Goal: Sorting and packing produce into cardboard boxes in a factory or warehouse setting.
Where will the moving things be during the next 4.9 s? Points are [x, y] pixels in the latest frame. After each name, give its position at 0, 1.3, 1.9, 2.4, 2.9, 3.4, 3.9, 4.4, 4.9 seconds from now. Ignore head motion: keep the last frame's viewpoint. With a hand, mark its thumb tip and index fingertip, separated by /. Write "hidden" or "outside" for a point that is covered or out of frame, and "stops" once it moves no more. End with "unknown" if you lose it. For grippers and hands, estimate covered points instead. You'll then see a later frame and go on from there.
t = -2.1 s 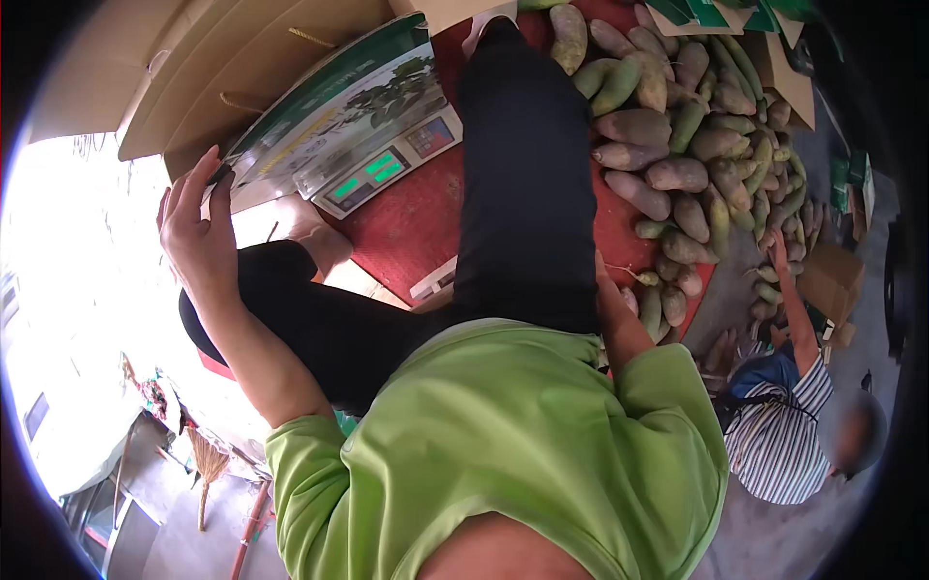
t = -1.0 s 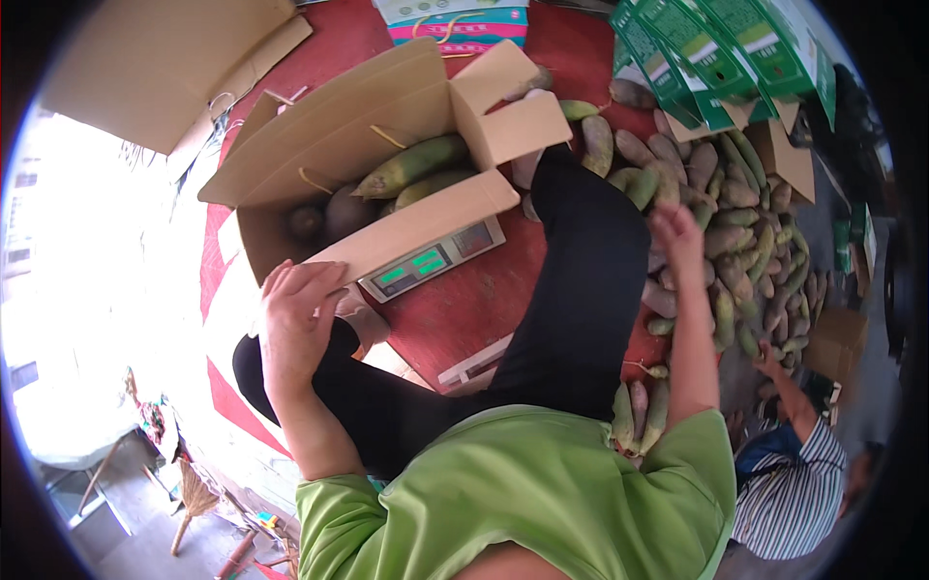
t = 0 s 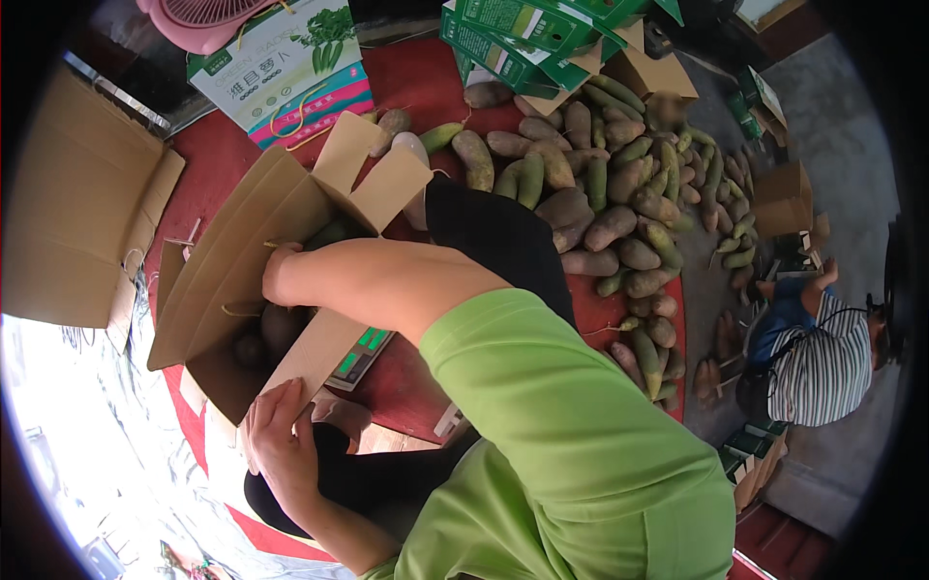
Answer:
green and white cardboard gift box: [283, 283] [328, 297] [293, 338] [223, 385] [246, 371] [205, 471] outside [356, 556] [343, 574]
green radish with a yellowish tip: [328, 235] [622, 293] [608, 327] hidden hidden hidden hidden hidden hidden
left hand: [305, 411]/[295, 386] [298, 373]/[293, 348] [276, 391]/[263, 371] [271, 378]/[273, 375] [272, 362]/[274, 359] [234, 449]/[236, 449] [283, 577]/[285, 576] outside outside
right hand: [291, 295]/[289, 288] [649, 288]/[656, 278] [595, 232]/[595, 235] [406, 105]/[384, 82] [267, 170]/[261, 158] [145, 286]/[141, 276] [188, 483]/[180, 475] [312, 549]/[310, 547] [207, 445]/[207, 439]

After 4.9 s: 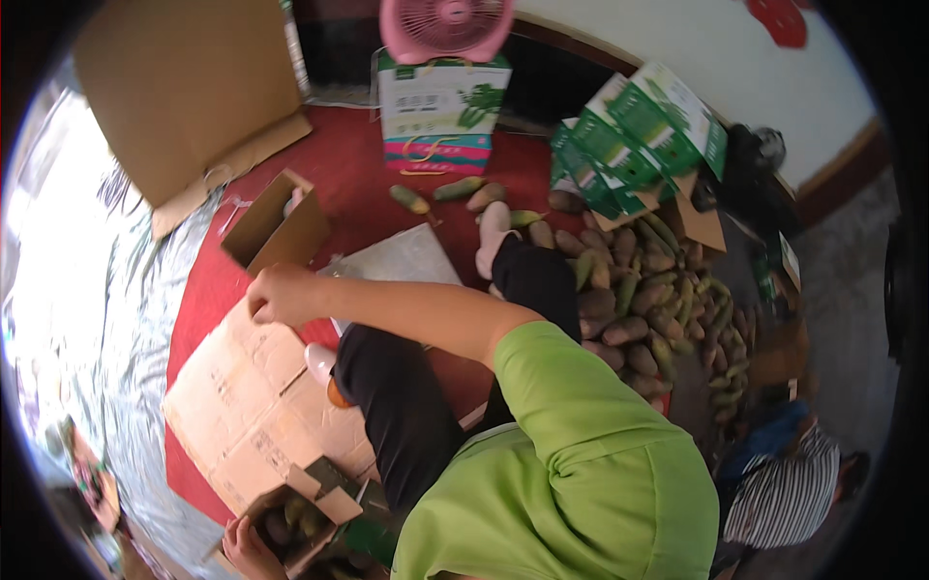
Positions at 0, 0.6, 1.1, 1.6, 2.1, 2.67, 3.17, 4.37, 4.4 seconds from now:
green and white cardboard gift box: [668, 119] [668, 119] [668, 121] [668, 122] [667, 110] [612, 100] [421, 215] [384, 255] [383, 255]
left hand: [250, 531]/[246, 522] [369, 355]/[374, 344] [450, 300]/[452, 298] [420, 312]/[424, 308] [420, 313]/[423, 311] [398, 311]/[399, 306] [335, 310]/[325, 286] [367, 312]/[369, 307] [367, 311]/[369, 307]
right hand: [258, 320]/[257, 318] [602, 195]/[603, 188] [651, 160]/[665, 163] [658, 148]/[660, 151] [672, 127]/[674, 128] [668, 105]/[659, 101] [491, 213]/[488, 192] [483, 208]/[477, 196] [480, 204]/[476, 190]

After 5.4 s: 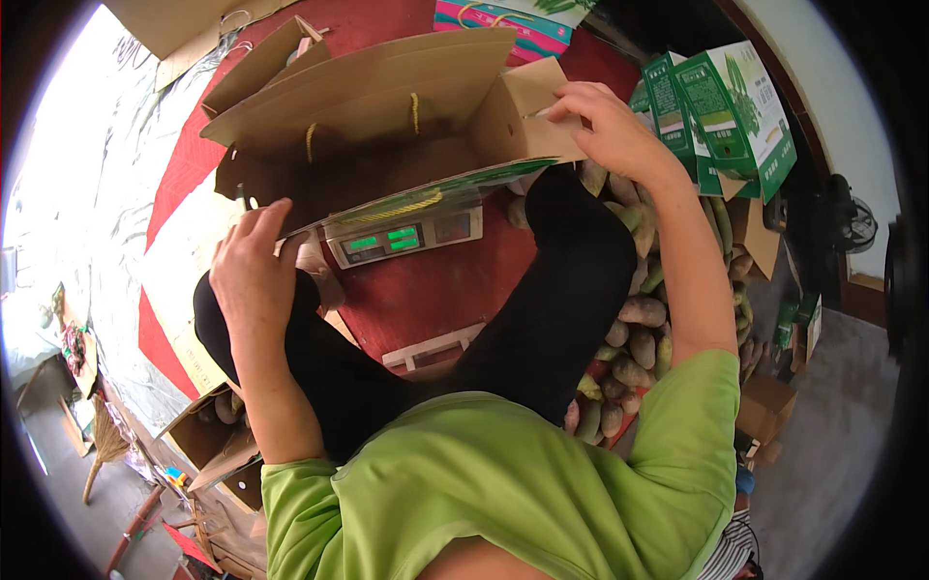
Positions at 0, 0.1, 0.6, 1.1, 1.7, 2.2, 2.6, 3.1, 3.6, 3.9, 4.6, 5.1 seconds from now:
green and white cardboard gift box: [385, 152] [389, 153] [395, 153] [404, 149] [370, 139] [391, 137] [388, 155] [379, 150] [352, 149] [354, 149] [386, 148] [399, 146]
long green radish: hidden hidden hidden [551, 390] [551, 390] [538, 386] [587, 335] [689, 105] [338, 144] [366, 191] hidden hidden
left hand: [296, 235]/[290, 210] [289, 238]/[275, 190] [283, 233]/[277, 196] [300, 222]/[309, 187] [271, 212]/[266, 202] [304, 224]/[319, 198] [321, 235]/[331, 222] [330, 228]/[335, 215] [325, 244]/[334, 226] [338, 242]/[343, 230] [310, 224]/[323, 212] [302, 208]/[308, 194]
right hand: [586, 134]/[558, 116] [579, 135]/[556, 113] [564, 142]/[549, 110] [622, 233]/[624, 211] [534, 400]/[542, 398] [512, 406]/[532, 397] [568, 351]/[589, 330] [683, 128]/[718, 75] [389, 165]/[354, 129] [413, 202]/[379, 180] [515, 91]/[496, 51] [584, 343]/[583, 345]

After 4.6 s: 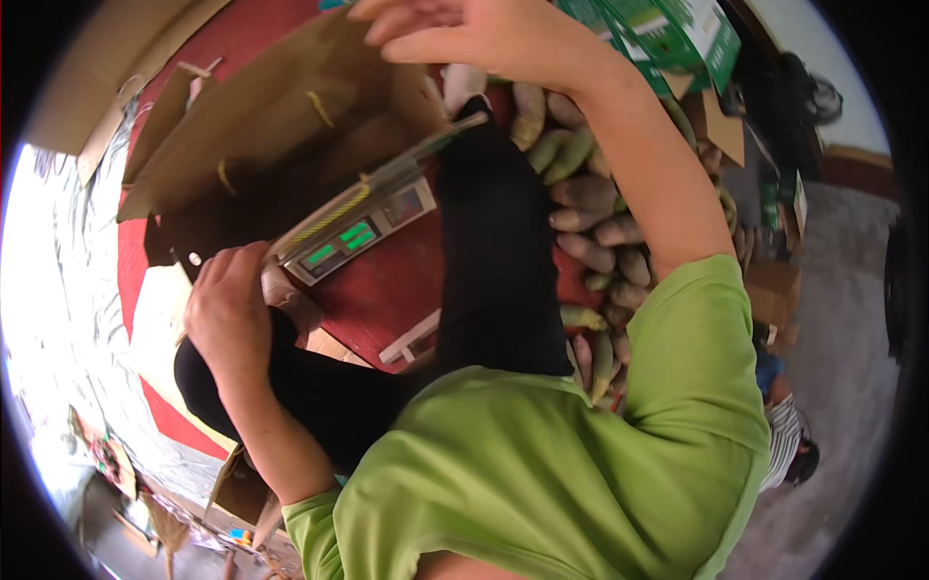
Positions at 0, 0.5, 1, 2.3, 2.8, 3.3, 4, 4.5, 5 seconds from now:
green and white cardboard gift box: [298, 159] [315, 151] [306, 144] [291, 161] [279, 169] [297, 166] [311, 157] [293, 152] [304, 147]
green radish with a yellowish tip: [581, 316] [581, 316] [571, 318] [612, 70] [290, 158] hidden hidden hidden hidden
plump green radish: [570, 369] [570, 369] [570, 369] [570, 369] [570, 369] [570, 369] [570, 369] [559, 360] [548, 355]
left hand: [249, 267]/[257, 249] [238, 253]/[239, 237] [222, 262]/[220, 245] [278, 274]/[281, 254] [283, 279]/[285, 259] [270, 276]/[275, 256] [225, 266]/[225, 250] [211, 262]/[211, 247] [233, 270]/[234, 252]
right hand: [407, 52]/[377, 17] [576, 281]/[575, 283] [563, 316]/[557, 327] [606, 119]/[632, 54] [365, 148]/[325, 120] [321, 142]/[296, 121] [582, 305]/[584, 303] [550, 364]/[564, 344] [544, 362]/[552, 346]

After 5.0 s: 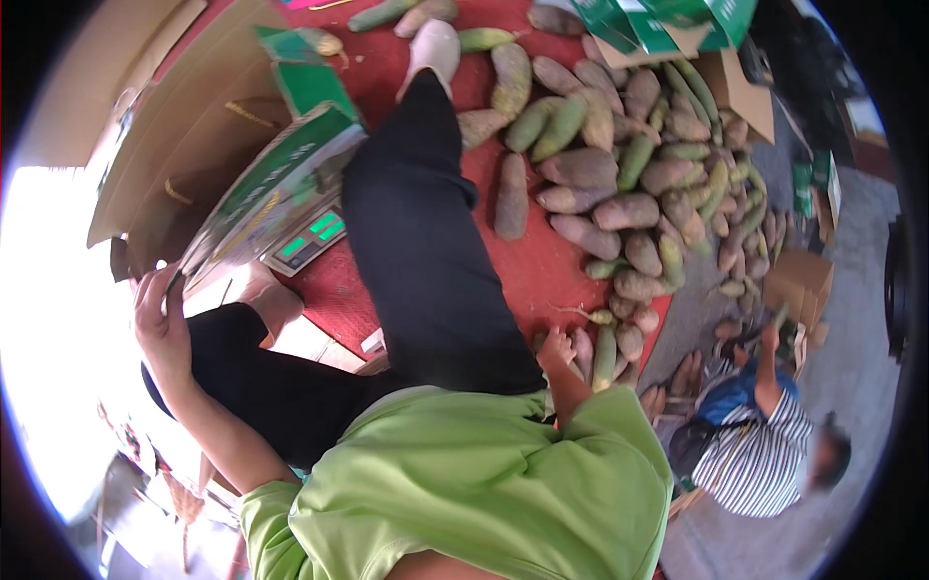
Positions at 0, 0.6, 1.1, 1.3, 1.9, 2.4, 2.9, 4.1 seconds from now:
green and white cardboard gift box: [225, 159] [201, 180] [189, 193] [184, 201] [183, 204] [222, 190] [240, 168] [208, 179]
plump green radish: [543, 345] [573, 285] [527, 9] [126, 104] hidden hidden hidden [248, 202]
slender green radish: [604, 358] [604, 358] [604, 358] [604, 358] [604, 358] [604, 358] [604, 358] [580, 312]
left hand: [174, 284]/[173, 268] [198, 296]/[195, 274] [204, 296]/[201, 277] [207, 299]/[202, 284] [202, 294]/[201, 278] [186, 278]/[188, 261] [180, 266]/[176, 256] [196, 287]/[189, 269]
right hand: [542, 352]/[552, 334] [558, 298]/[575, 276] [616, 24]/outside [169, 97]/outside [190, 238]/[166, 212] [499, 117]/[489, 78] [622, 338]/[622, 335] [575, 338]/[581, 330]

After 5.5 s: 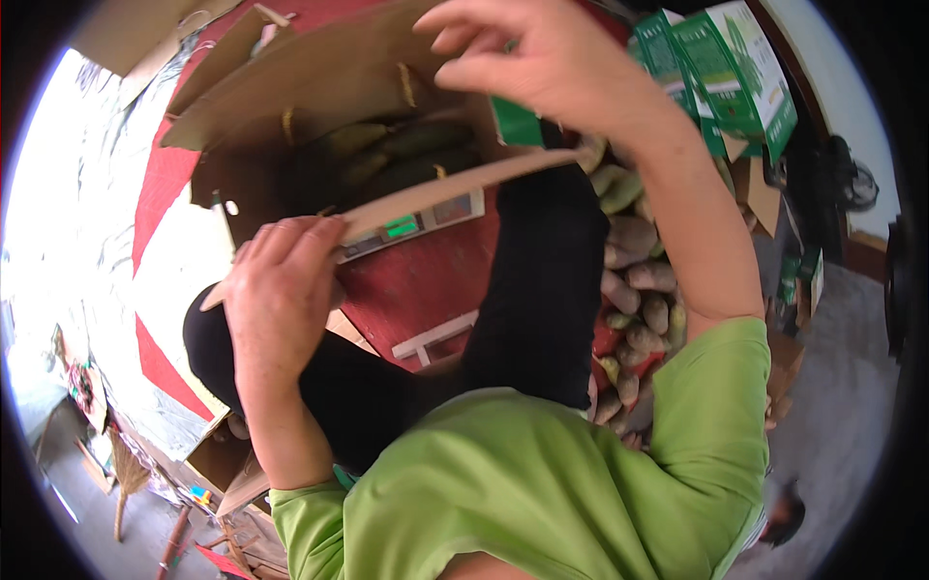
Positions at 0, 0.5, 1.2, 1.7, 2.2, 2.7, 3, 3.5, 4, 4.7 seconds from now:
green and white cardboard gift box: [363, 138] [391, 139] [360, 129] [362, 130] [385, 132] [368, 127] [378, 133] [441, 128] [407, 142] [352, 124]
thick green radish: hidden hidden [515, 375] [521, 366] [581, 322] [715, 127] [528, 39] [491, 153] hidden hidden
left hand: [329, 252]/[334, 222] [288, 222]/[296, 197] [251, 212]/[245, 195] [256, 220]/[253, 200] [339, 253]/[325, 223] [361, 265]/[343, 227] [356, 263]/[341, 227] [323, 248]/[327, 215] [295, 228]/[296, 195] [226, 201]/[228, 171]
right hand: [455, 77]/[440, 37] [623, 297]/[625, 285] [565, 382]/[579, 372] [512, 365]/[529, 361] [568, 330]/[585, 313] [756, 176]/[793, 146] [514, 85]/outside [558, 138]/[563, 106] [558, 315]/[558, 312] [561, 383]/[574, 377]

